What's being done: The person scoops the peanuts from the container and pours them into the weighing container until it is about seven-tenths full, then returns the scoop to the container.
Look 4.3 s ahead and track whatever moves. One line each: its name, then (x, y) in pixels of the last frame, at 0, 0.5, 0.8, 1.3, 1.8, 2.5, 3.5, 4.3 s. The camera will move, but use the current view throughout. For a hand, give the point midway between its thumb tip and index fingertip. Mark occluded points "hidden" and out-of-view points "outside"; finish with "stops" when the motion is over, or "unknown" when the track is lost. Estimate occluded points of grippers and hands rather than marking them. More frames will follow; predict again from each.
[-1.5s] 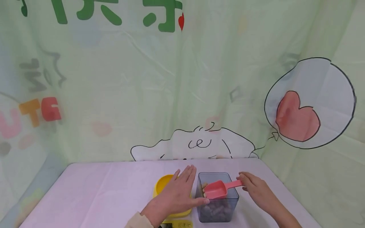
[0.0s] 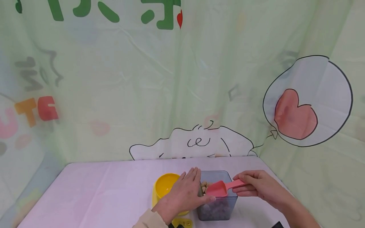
pink plastic scoop: (221, 188) (225, 180) (226, 181) (225, 186) (220, 190) stops
right hand: (243, 178) (249, 172) (248, 172) (242, 177) (236, 180) (233, 182) (237, 181) (238, 181)

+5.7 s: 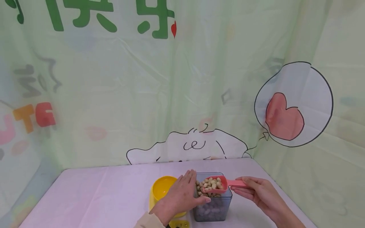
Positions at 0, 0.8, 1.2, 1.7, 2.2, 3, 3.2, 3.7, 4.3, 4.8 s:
pink plastic scoop: (221, 184) (213, 177) (203, 175) (191, 174) (186, 178) (186, 178) (188, 177) (198, 171) (215, 171) (218, 176)
scoopful of peanuts: (213, 184) (204, 177) (193, 175) (181, 175) (178, 180) (164, 191) stops
left hand: (211, 185) (195, 178) (180, 178) (172, 186) unknown
right hand: (246, 177) (237, 169) (226, 167) (215, 166) (208, 169) (207, 170) (208, 169) (220, 164) (238, 163) (241, 167)

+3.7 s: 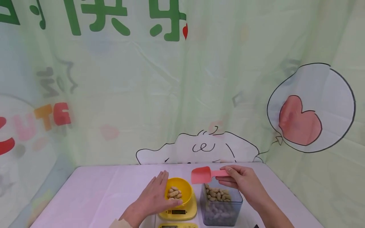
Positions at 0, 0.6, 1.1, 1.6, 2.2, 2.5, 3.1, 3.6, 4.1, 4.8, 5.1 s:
pink plastic scoop: (207, 174) (224, 174) (227, 179) (229, 184) (227, 186) (225, 192) (223, 192) (223, 193) (221, 194) stops
left hand: (183, 185) (196, 179) (208, 181) (220, 186) stops
right hand: (230, 168) (249, 168) (252, 172) (252, 176) (246, 178) (243, 182) (239, 183) (239, 183) (237, 185) (235, 182) (234, 185)

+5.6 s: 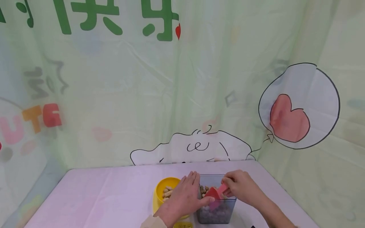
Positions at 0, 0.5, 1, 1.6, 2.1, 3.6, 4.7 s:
pink plastic scoop: (216, 193) (216, 193) (215, 194) (216, 192) (216, 192) (220, 187) (213, 178)
scoopful of peanuts: hidden hidden hidden hidden hidden (208, 189) (201, 179)
right hand: (230, 184) (231, 185) (228, 186) (231, 183) (232, 182) (243, 178) (236, 169)

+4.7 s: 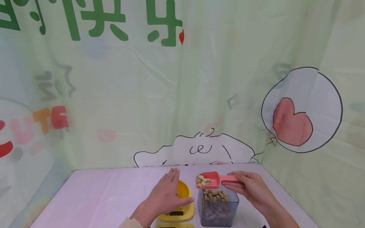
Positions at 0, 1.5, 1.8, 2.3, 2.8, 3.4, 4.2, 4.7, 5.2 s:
pink plastic scoop: (215, 180) (193, 181) (194, 181) (202, 176) (214, 173) (228, 179) (229, 185) (224, 192) (222, 193)
scoopful of peanuts: (203, 181) (175, 194) (175, 194) (175, 194) hidden hidden hidden hidden hidden
left hand: (194, 183) (180, 192) (180, 192) (182, 185) (191, 181) (208, 186) (216, 189) stops
right hand: (239, 171) (211, 175) (213, 174) (224, 169) (238, 167) (251, 172) (246, 176) (239, 181) (236, 183)

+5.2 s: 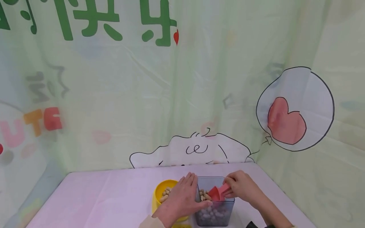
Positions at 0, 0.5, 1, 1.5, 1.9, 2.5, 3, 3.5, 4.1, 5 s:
pink plastic scoop: (218, 193) (213, 193) (212, 194) (214, 191) (217, 190) (222, 189) (224, 186) (218, 184) (204, 181) (191, 181)
scoopful of peanuts: hidden hidden (204, 197) (207, 194) (209, 192) (213, 190) (215, 188) (209, 185) (195, 182) (182, 184)
right hand: (232, 183) (226, 184) (226, 186) (232, 182) (238, 181) (245, 180) (247, 178) (240, 175) (227, 171) (214, 172)

